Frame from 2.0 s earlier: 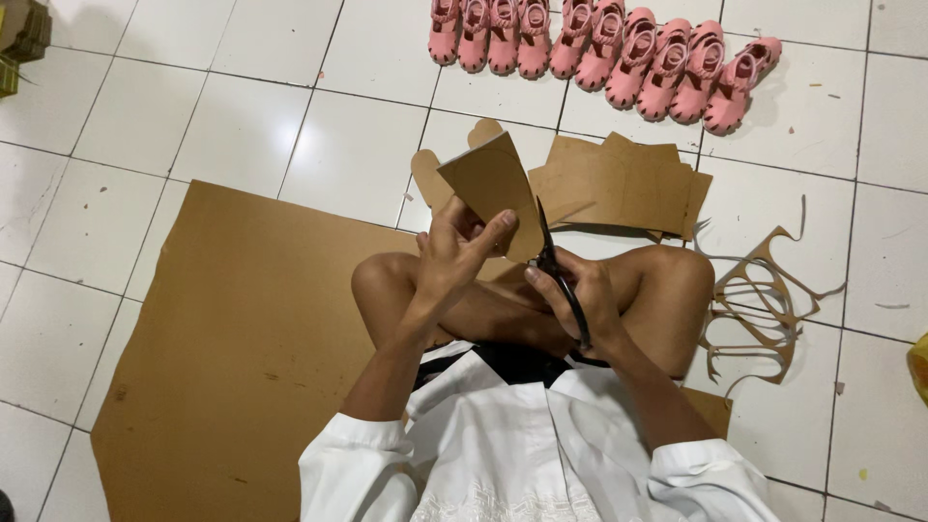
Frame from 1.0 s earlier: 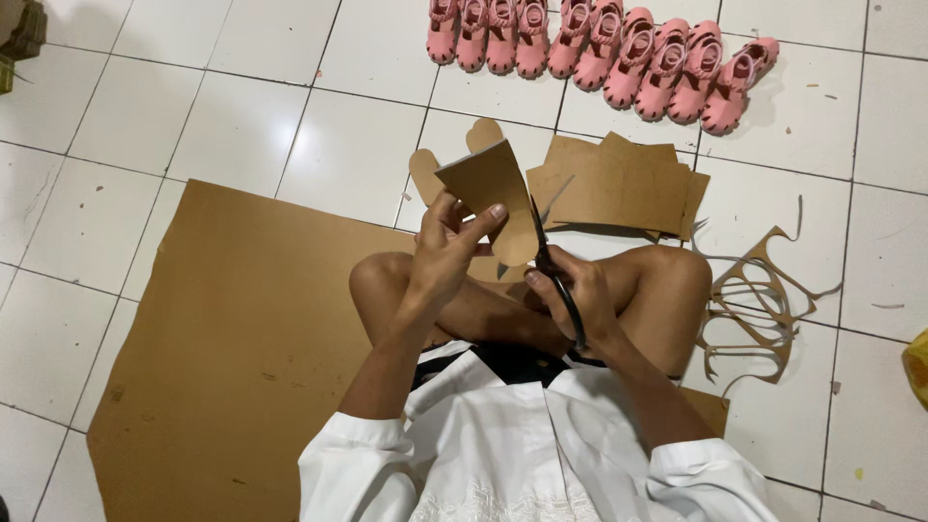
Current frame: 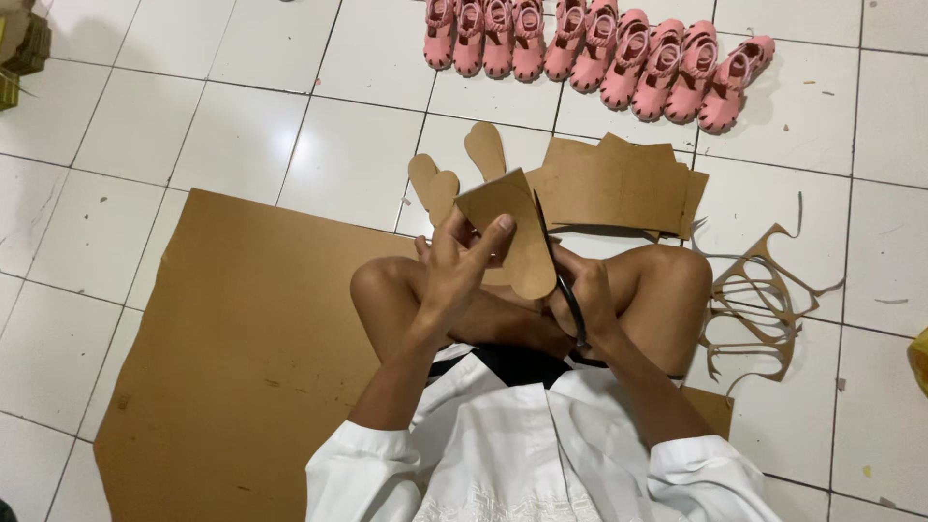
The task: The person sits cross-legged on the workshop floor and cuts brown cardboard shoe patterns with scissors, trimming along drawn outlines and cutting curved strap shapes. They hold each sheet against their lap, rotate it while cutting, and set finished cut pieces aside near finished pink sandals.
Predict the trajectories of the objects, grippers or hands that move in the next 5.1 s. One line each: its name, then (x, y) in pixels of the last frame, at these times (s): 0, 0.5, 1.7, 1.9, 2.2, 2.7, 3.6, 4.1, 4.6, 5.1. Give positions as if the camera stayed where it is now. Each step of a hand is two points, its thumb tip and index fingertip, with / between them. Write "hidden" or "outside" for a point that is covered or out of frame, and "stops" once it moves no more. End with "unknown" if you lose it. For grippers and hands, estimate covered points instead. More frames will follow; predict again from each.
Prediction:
black scissors: (560, 278) (558, 279) (564, 275) (561, 271) (559, 269) (560, 267) (557, 268) (554, 273) (526, 229) (527, 234)
cardboard insole piece: (513, 228) (516, 238) (524, 268) (522, 270) (519, 270) (516, 267) (510, 270) (497, 267) (463, 213) (470, 228)
left hand: (506, 218)/(503, 204) (511, 225)/(511, 214) (525, 252)/(523, 240) (525, 252)/(525, 236) (520, 255)/(519, 242) (520, 251)/(521, 236) (527, 243)/(526, 236) (511, 247)/(507, 244) (484, 197)/(464, 163) (497, 219)/(475, 188)
right hand: (545, 272)/(533, 257) (542, 271)/(533, 248) (547, 276)/(540, 257) (550, 279)/(541, 263) (546, 282)/(544, 271) (547, 281)/(549, 271) (543, 282)/(543, 277) (542, 287)/(541, 277) (512, 240)/(508, 228) (510, 242)/(513, 241)

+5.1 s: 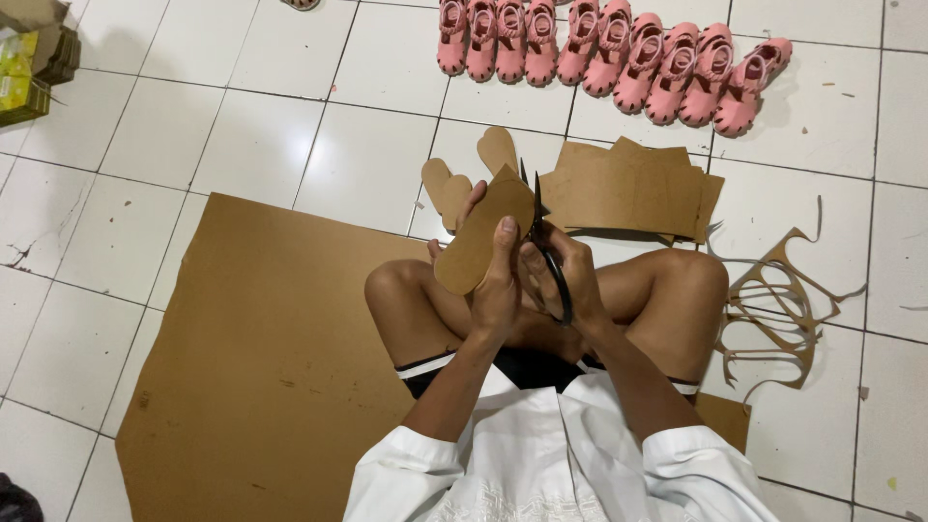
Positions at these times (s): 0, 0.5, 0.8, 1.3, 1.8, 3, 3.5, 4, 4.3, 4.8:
black scissors: (539, 238) (544, 242) (549, 246) (551, 249) (555, 255) (550, 252) (548, 253) (547, 254) (547, 258) (550, 263)
left hand: (510, 223)/(488, 192) (507, 224)/(489, 185) (508, 225)/(492, 185) (513, 236)/(503, 195) (512, 237)/(507, 195) (506, 230)/(504, 206) (515, 226)/(513, 238) (506, 229)/(509, 231) stops
right hand: (523, 245)/(525, 245) (530, 250)/(530, 255) (532, 255)/(533, 256) (535, 260)/(541, 264) (538, 266)/(537, 261) (536, 264)/(536, 269) (531, 261)/(527, 254) (533, 269)/(535, 270) (532, 273)/(539, 273) (534, 277)/(532, 267)

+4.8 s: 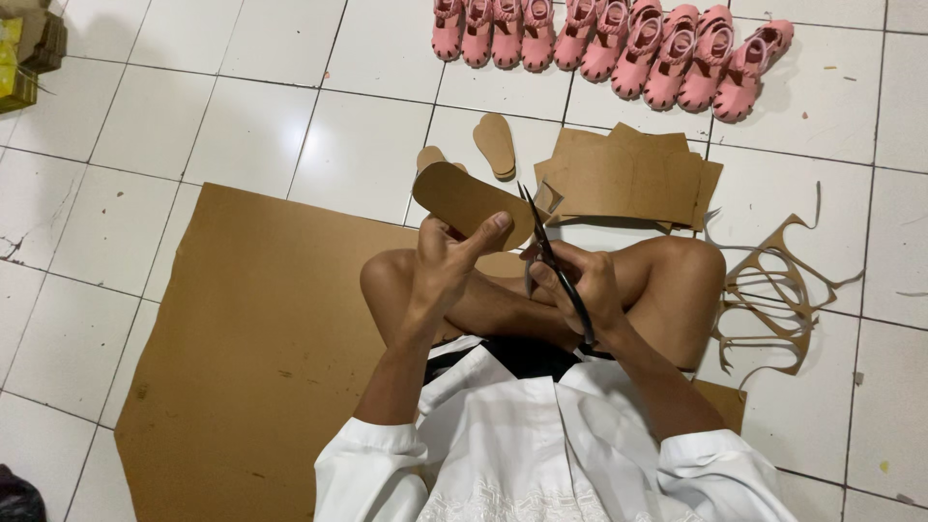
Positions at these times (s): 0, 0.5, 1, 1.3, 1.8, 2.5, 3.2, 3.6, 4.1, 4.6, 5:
black scissors: (547, 251) (544, 242) (545, 248) (546, 251) (548, 257) (551, 261) (545, 257) (577, 246) (578, 250) (582, 238) (562, 234)
cardboard insole piece: (473, 206) (480, 197) (477, 198) (478, 196) (478, 193) (479, 191) (476, 198) (452, 208) (478, 221) (519, 230) (498, 218)
left hand: (503, 219)/(502, 215) (506, 217)/(489, 209) (502, 220)/(492, 204) (503, 219)/(494, 199) (502, 220)/(494, 198) (503, 221)/(496, 196) (498, 226)/(491, 206) (479, 213)/(473, 195) (503, 213)/(498, 199) (529, 231)/(516, 222) (485, 213)/(492, 186)
right hand: (530, 265)/(529, 255) (528, 257)/(534, 258) (531, 265)/(527, 256) (529, 266)/(527, 257) (529, 271)/(531, 265) (533, 275)/(540, 273) (531, 274)/(539, 275) (563, 255)/(555, 263) (561, 262)/(550, 267) (569, 252)/(542, 241) (536, 254)/(532, 231)

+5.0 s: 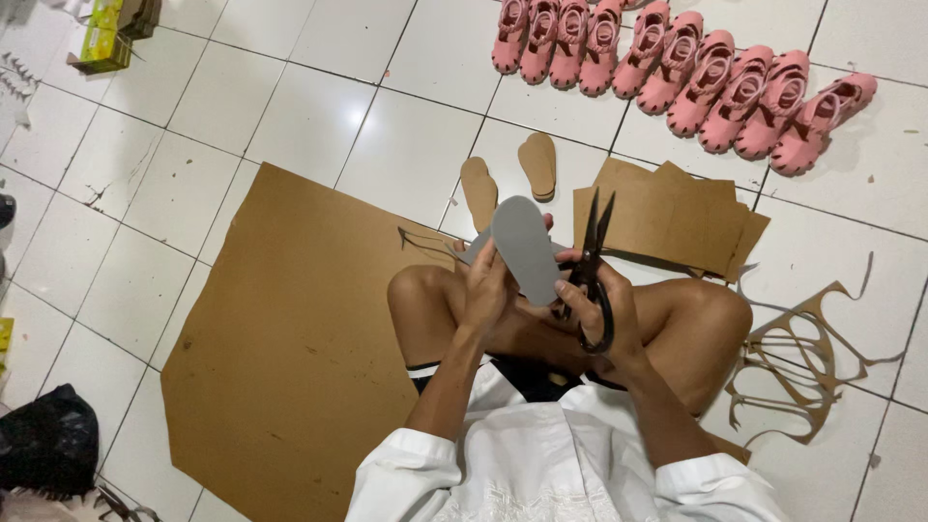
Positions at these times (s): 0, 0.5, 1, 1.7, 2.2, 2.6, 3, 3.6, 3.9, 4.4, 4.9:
black scissors: (587, 268) (597, 329) (617, 312) (666, 261) (647, 262) (569, 289) (563, 272) (573, 278) (574, 277) (579, 283) (583, 289)
cardboard insole piece: (525, 249) (516, 156) stops
cardboard sheet with traced outlines: (534, 274) (534, 274) (542, 232) (572, 223) (557, 190) (561, 163) (563, 165) (571, 170) (562, 170) (580, 183) (581, 186)
left hand: (514, 239)/(527, 210) (527, 137)/(491, 137) (495, 216)/(499, 208) (532, 251)/(529, 234) (530, 223)/(514, 196) (521, 201)/(515, 179) (521, 209)/(514, 188) (527, 212)/(522, 184) (521, 205)/(521, 184) (538, 223)/(533, 208) (545, 227)/(534, 201)
right hand: (558, 284)/(558, 260) (578, 318)/(570, 315) (589, 292)/(596, 287) (613, 261)/(617, 253) (616, 249)/(637, 231) (551, 296)/(552, 271) (545, 281)/(550, 253) (557, 283)/(564, 276) stops

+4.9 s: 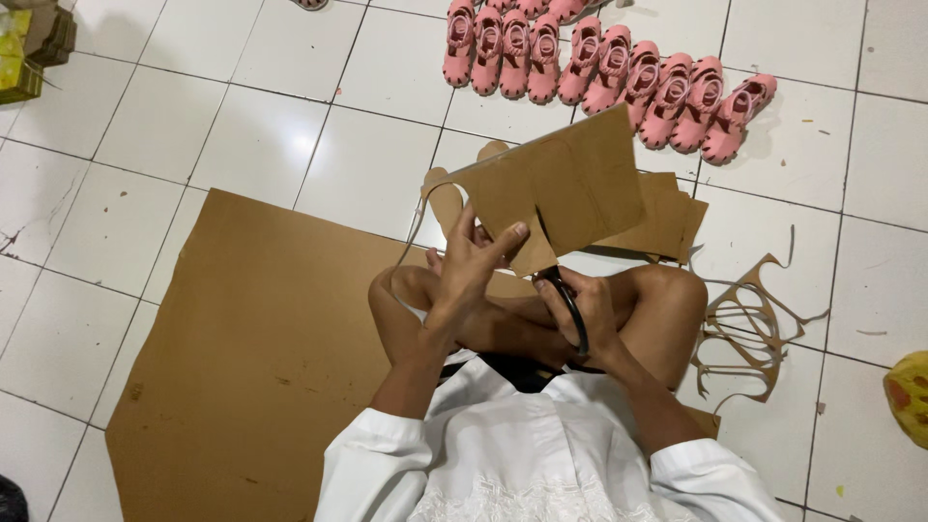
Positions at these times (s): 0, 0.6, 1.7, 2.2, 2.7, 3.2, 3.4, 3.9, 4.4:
black scissors: (558, 283) (559, 292) (567, 306) (556, 279) (556, 275) stops
cardboard sheet with traced outlines: (550, 184) (547, 197) (551, 213) (552, 220) (549, 231) (545, 237) (543, 239) (543, 245) (535, 253)
left hand: (519, 227)/(504, 203) (508, 217)/(496, 211) (516, 218)/(502, 230) (514, 223)/(496, 243) (515, 233)/(501, 244) (521, 242)/(500, 258) (518, 243)/(495, 263) (522, 250)/(507, 259) (520, 248)/(503, 253)

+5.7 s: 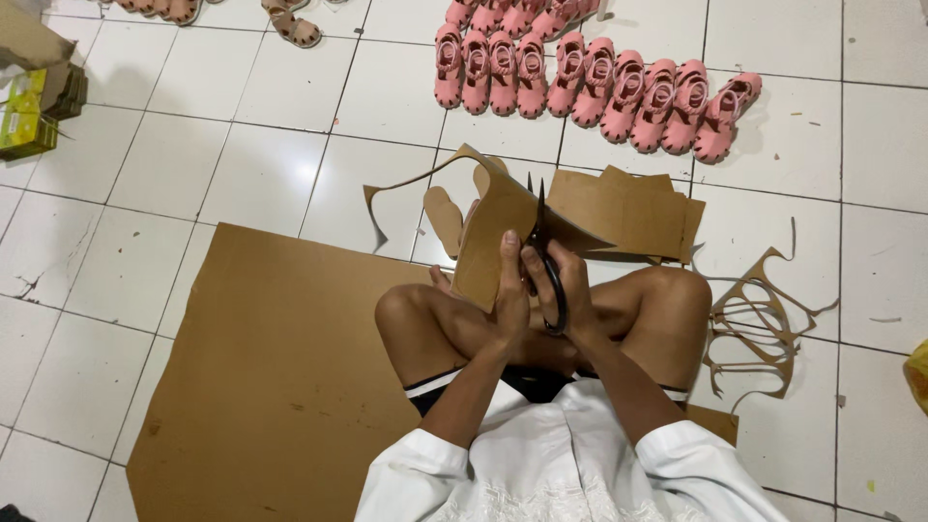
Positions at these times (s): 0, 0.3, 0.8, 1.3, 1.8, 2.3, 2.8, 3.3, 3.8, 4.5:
black scissors: (539, 244) (542, 244) (546, 251) (547, 261) (538, 252) (538, 263) stops
cardboard sheet with traced outlines: (502, 225) (495, 229) (493, 226) (482, 234) (474, 236) (467, 237) (465, 233) (470, 241) (468, 228) (471, 229)
left hand: (508, 231)/(492, 206) (509, 241)/(484, 211) (506, 240)/(496, 209) (498, 239)/(484, 206) (500, 237)/(497, 228) (498, 238)/(496, 235) (494, 238)/(496, 231) (503, 247)/(504, 241) (500, 232)/(490, 230) (502, 243)/(500, 246)
right hand: (523, 246)/(527, 265) (526, 252)/(529, 269) (529, 259)/(534, 274) (530, 266)/(534, 269) (521, 263)/(524, 269) (521, 271)/(524, 273) (522, 278)/(529, 283) (526, 276)/(536, 285) (520, 278)/(523, 282) (523, 278)/(532, 288)

